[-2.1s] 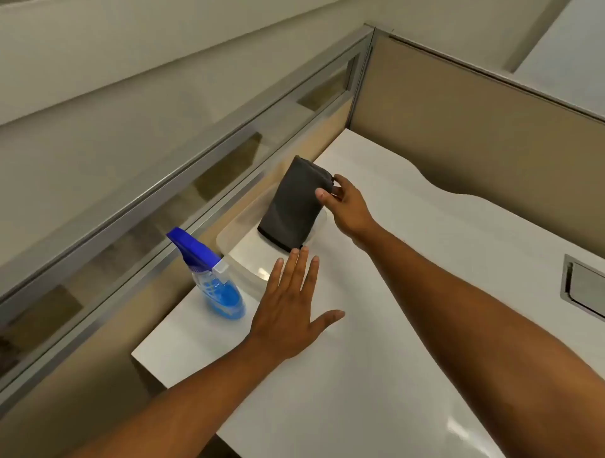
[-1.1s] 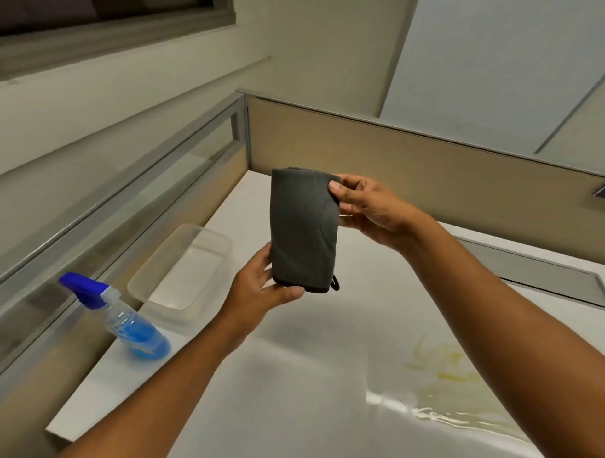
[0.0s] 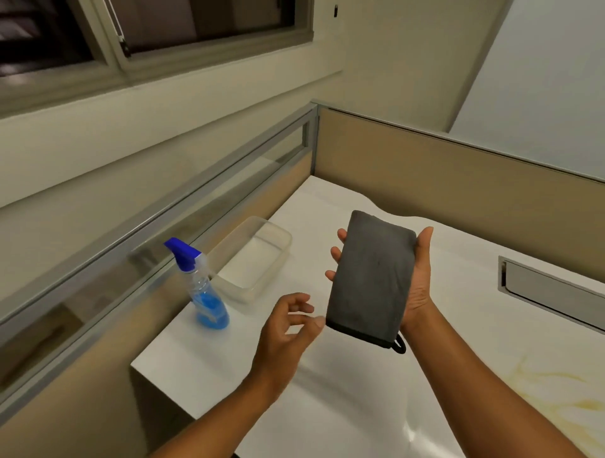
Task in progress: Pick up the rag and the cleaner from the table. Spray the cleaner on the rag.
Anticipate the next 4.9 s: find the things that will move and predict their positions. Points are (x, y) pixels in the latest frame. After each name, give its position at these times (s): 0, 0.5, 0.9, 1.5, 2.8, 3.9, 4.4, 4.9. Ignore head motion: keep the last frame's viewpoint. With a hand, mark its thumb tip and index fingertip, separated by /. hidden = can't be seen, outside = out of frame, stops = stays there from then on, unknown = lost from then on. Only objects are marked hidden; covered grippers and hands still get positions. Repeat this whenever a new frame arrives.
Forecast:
dark gray folded rag: (372, 280) (314, 279) (294, 279) (307, 281) (520, 369) hidden hidden (354, 333)
blue cleaner spray bottle: (200, 287) (200, 287) (198, 294) (206, 297) (504, 347) (265, 316) (202, 285) (203, 287)
left hand: (322, 314)/(310, 296) (203, 286)/(165, 259) (207, 284)/(185, 263) (227, 280)/(231, 270) (545, 366)/(504, 344) (288, 274)/(283, 280) (212, 249)/(211, 249) (219, 252)/(207, 248)
right hand: (408, 227)/(335, 235) (338, 220)/(274, 240) (320, 221)/(257, 240) (334, 225)/(269, 243) (597, 319)/(489, 288) unknown

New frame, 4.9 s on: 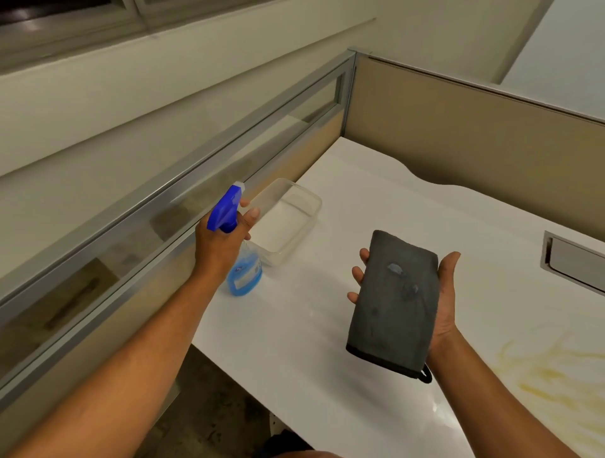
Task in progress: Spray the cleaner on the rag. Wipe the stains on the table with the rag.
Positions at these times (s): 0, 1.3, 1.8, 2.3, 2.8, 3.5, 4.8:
dark gray folded rag: (394, 304) outside (569, 436) (526, 450) outside outside outside
left hand: (254, 212)/(240, 209) (450, 361)/(443, 304) (451, 362)/(444, 304) (446, 360)/(441, 304) (447, 358)/(441, 305) (448, 356)/(444, 304) (450, 357)/(446, 304)
right hand: (433, 246)/(361, 252) outside (539, 409)/(569, 401) (494, 423)/(513, 402) outside/(495, 434) outside outside/(533, 428)

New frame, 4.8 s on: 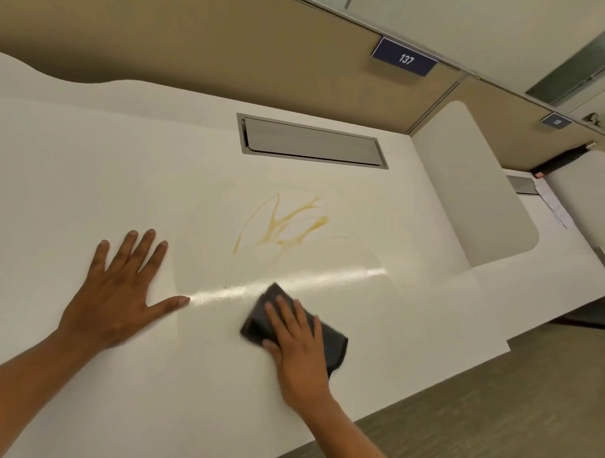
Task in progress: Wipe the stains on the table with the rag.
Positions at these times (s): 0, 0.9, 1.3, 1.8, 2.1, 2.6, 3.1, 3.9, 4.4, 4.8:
dark gray folded rag: (294, 330) (336, 321) (304, 263) (249, 253) (268, 323) (279, 245) (339, 252) (331, 214) (300, 294) (341, 202)
right hand: (268, 338)/(270, 303) (315, 325)/(310, 296) (283, 261)/(285, 234) (224, 258)/(220, 230) (241, 336)/(233, 301) (255, 240)/(259, 214) (321, 241)/(328, 220) (313, 202)/(320, 183) (272, 307)/(269, 272) (325, 192)/(331, 175)

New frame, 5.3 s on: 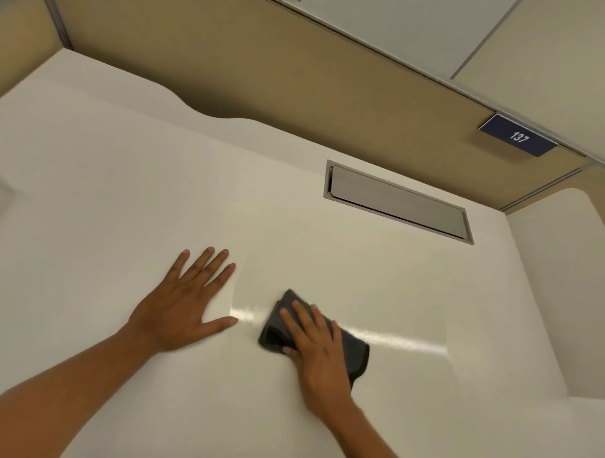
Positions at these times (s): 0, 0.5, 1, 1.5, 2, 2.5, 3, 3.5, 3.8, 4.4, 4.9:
dark gray folded rag: (314, 338) (297, 314) (325, 287) (288, 430) (362, 329) (413, 446) (296, 414) (342, 258) (295, 337) (286, 324) (417, 438)
left hand: (232, 317)/(230, 261) (231, 317)/(229, 262) (232, 312)/(230, 262) (230, 308)/(227, 263) (229, 310)/(228, 262) (229, 311)/(229, 263) (231, 310)/(230, 264) (230, 306)/(228, 263) (224, 296)/(229, 261) (220, 297)/(226, 264) (222, 301)/(226, 266)
right hand: (287, 344)/(287, 306) (271, 315)/(270, 283) (302, 283)/(306, 256) (249, 446)/(252, 398) (342, 314)/(352, 289) (386, 435)/(395, 398) (266, 401)/(281, 361) (321, 251)/(327, 228) (266, 344)/(263, 309) (256, 333)/(254, 300) (395, 423)/(401, 388)

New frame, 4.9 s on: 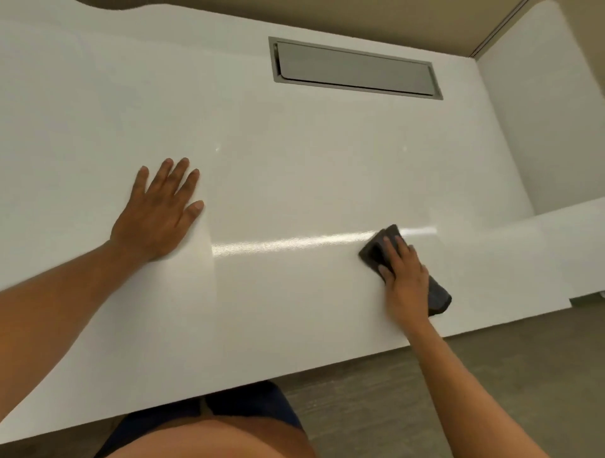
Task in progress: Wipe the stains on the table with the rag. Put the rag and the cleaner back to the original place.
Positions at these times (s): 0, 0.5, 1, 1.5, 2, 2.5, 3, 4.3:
dark gray folded rag: (405, 272) (325, 240) (332, 122) (276, 216) (281, 288) (255, 337) hidden outside
left hand: (199, 203)/(192, 171) (198, 203)/(193, 172) (197, 201)/(192, 169) (195, 199)/(192, 172) (200, 217)/(190, 186) (178, 277)/(187, 241) (55, 277)/(118, 230) outside
right hand: (385, 267)/(386, 239) (300, 252)/(298, 222) (313, 127)/(317, 104) (258, 245)/(244, 216) (248, 284)/(251, 269) (253, 252)/(245, 247) (177, 131)/(139, 117) outside

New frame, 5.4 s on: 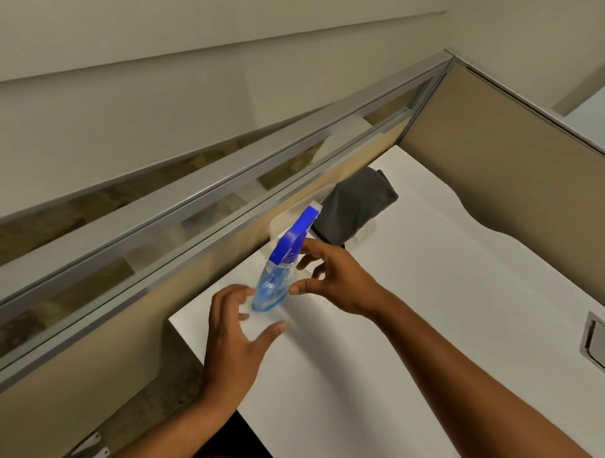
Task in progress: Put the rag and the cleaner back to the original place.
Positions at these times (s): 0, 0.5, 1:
blue cleaner spray bottle: (281, 266) (302, 248) (328, 210)
left hand: (289, 325)/(260, 293) (282, 280)/(267, 243) (320, 230)/(316, 190)
right hand: (291, 279)/(290, 241) (288, 259)/(300, 222) (322, 208)/(342, 200)

